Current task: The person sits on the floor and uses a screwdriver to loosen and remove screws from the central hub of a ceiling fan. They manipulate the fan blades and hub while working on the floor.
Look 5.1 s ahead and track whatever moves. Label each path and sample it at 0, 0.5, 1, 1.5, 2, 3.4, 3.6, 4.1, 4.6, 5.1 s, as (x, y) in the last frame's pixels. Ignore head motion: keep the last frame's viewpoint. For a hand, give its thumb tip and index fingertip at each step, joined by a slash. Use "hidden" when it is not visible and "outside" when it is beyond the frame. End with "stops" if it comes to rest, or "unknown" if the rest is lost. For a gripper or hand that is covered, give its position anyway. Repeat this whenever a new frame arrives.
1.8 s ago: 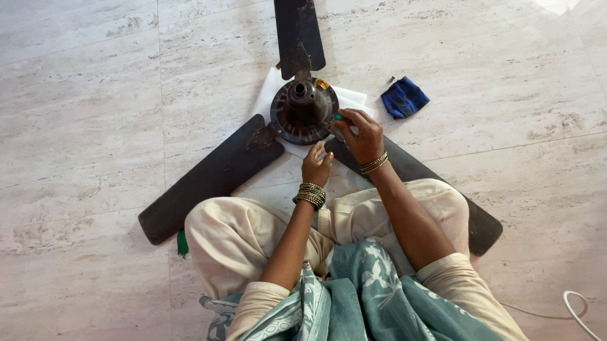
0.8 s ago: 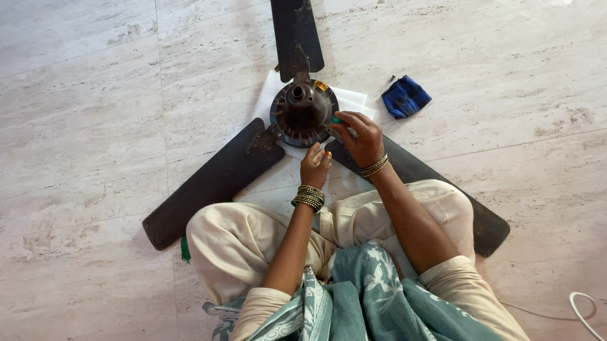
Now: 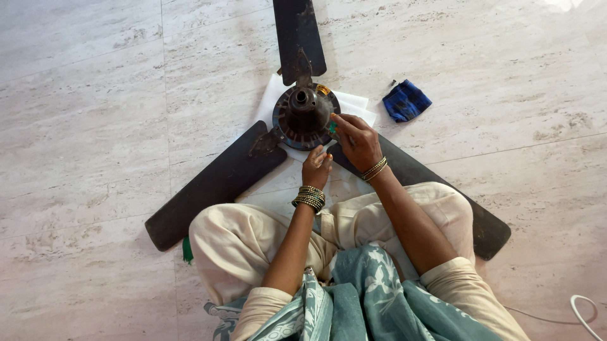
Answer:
green-handled screwdriver: (333, 127) (333, 129) (412, 133) (409, 145) (411, 150) (403, 151) (394, 152) (387, 140) (345, 124) (343, 131)
dark fan blade: (419, 180) (417, 181) (425, 193) (425, 193) (425, 193) (425, 193) (425, 193) (425, 193) (394, 169) (399, 163)
left hand: (331, 156)/(321, 146) (330, 156)/(320, 146) (327, 182)/(322, 175) (359, 208)/(349, 199) (235, 250)/(216, 237) (232, 237)/(230, 232) (221, 243)/(219, 238) (193, 245)/(192, 241) (290, 135)/(286, 127) (320, 132)/(308, 97)
right hand: (335, 131)/(332, 115) (340, 132)/(336, 118) (432, 118)/(430, 114) (416, 121)/(419, 118) (415, 122)/(410, 127) (388, 146)/(389, 138) (379, 146)/(380, 139) (371, 131)/(369, 132) (341, 125)/(339, 117) (341, 133)/(335, 122)

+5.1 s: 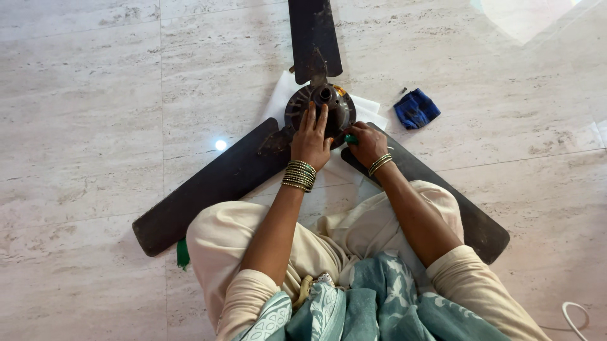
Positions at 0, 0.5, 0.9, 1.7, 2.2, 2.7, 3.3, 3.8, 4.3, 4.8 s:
green-handled screwdriver: (353, 139) (370, 126) (352, 138) (393, 133) stops
dark fan blade: (421, 176) (427, 175) (432, 176) (447, 182) stops
left hand: (332, 139)/(325, 102) (331, 140)/(324, 103) (328, 130)/(324, 118) (352, 131)/(350, 131) (350, 130)/(350, 128) (347, 130)/(343, 129) (348, 130)/(347, 127) (347, 124)/(343, 126) (348, 125)/(347, 126) (346, 125)/(342, 123)
right hand: (350, 141)/(345, 130) (359, 127)/(359, 121) (352, 140)/(347, 130) (389, 119)/(389, 114) (388, 119)/(389, 114) (386, 122)/(386, 117) stops

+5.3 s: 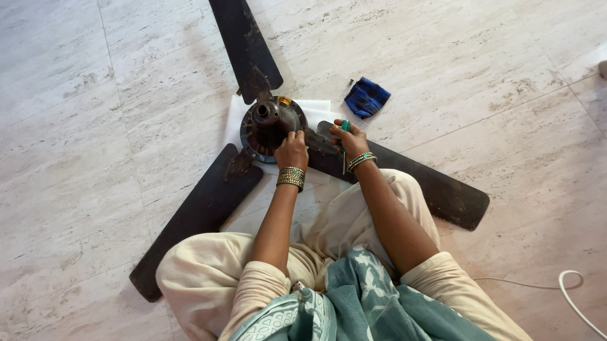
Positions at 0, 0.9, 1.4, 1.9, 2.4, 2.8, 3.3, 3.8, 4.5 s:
green-handled screwdriver: (345, 134) (325, 128) (309, 134) (306, 136) (306, 137) (306, 137) (305, 135) (303, 137) (297, 136)
left hand: (301, 141)/(300, 137) (332, 168)/(328, 163) (325, 170)/(321, 166) stops
right hand: (334, 128)/(335, 123) (325, 131)/(328, 113) (312, 136)/(307, 119) (309, 137)/(303, 120) (308, 138)/(301, 122) (308, 139)/(301, 123) (308, 138)/(301, 122) (304, 140)/(301, 122) (297, 141)/(297, 128)

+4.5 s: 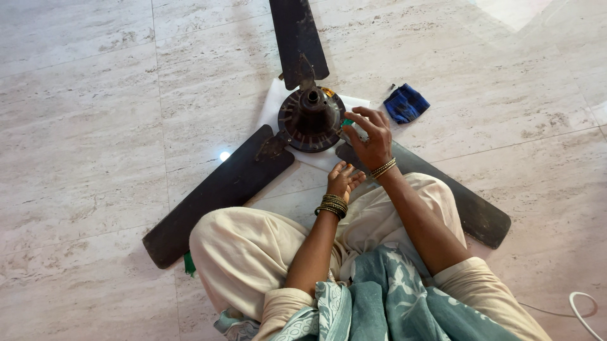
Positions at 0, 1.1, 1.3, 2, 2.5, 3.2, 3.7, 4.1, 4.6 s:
green-handled screwdriver: (347, 123) (346, 123) (344, 119) (344, 116) (345, 118) (346, 119) (344, 119) (341, 125) (299, 169)
right hand: (346, 128)/(349, 115) (344, 119)/(346, 110) (344, 117)/(344, 105) (345, 119)/(346, 109) (343, 117)/(343, 105) (346, 117)/(343, 106) (343, 117)/(340, 107) (342, 121)/(338, 111) (360, 137)/(357, 130)

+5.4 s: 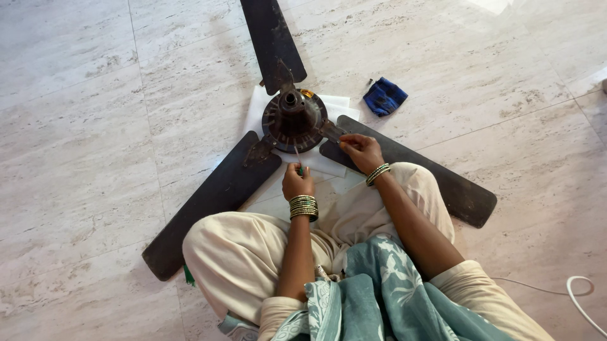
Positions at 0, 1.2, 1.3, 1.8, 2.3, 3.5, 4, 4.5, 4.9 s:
green-handled screwdriver: (300, 167) (366, 80) (364, 80) (353, 108) (352, 113) (329, 122) (332, 118) (339, 110) (335, 112)
dark fan blade: (410, 161) (425, 164) (426, 163) (410, 164) (414, 158) (428, 155) stops
small dark screw: (370, 81) hidden hidden (337, 110) (334, 116) hidden hidden (318, 115) (315, 116)
left hand: (307, 170)/(301, 170) (331, 161)/(334, 162) (331, 160)/(336, 162) (333, 158)/(338, 163) (334, 156)/(338, 161) (335, 154)/(343, 157) (337, 153)/(344, 157) stops
right hand: (342, 146)/(341, 139) (360, 81)/(366, 80) (361, 83)/(366, 84) (342, 103)/(342, 102) (339, 116)/(340, 112) (323, 124)/(321, 118) (324, 122)/(322, 116) (327, 116)/(324, 111) (324, 116)/(321, 109)

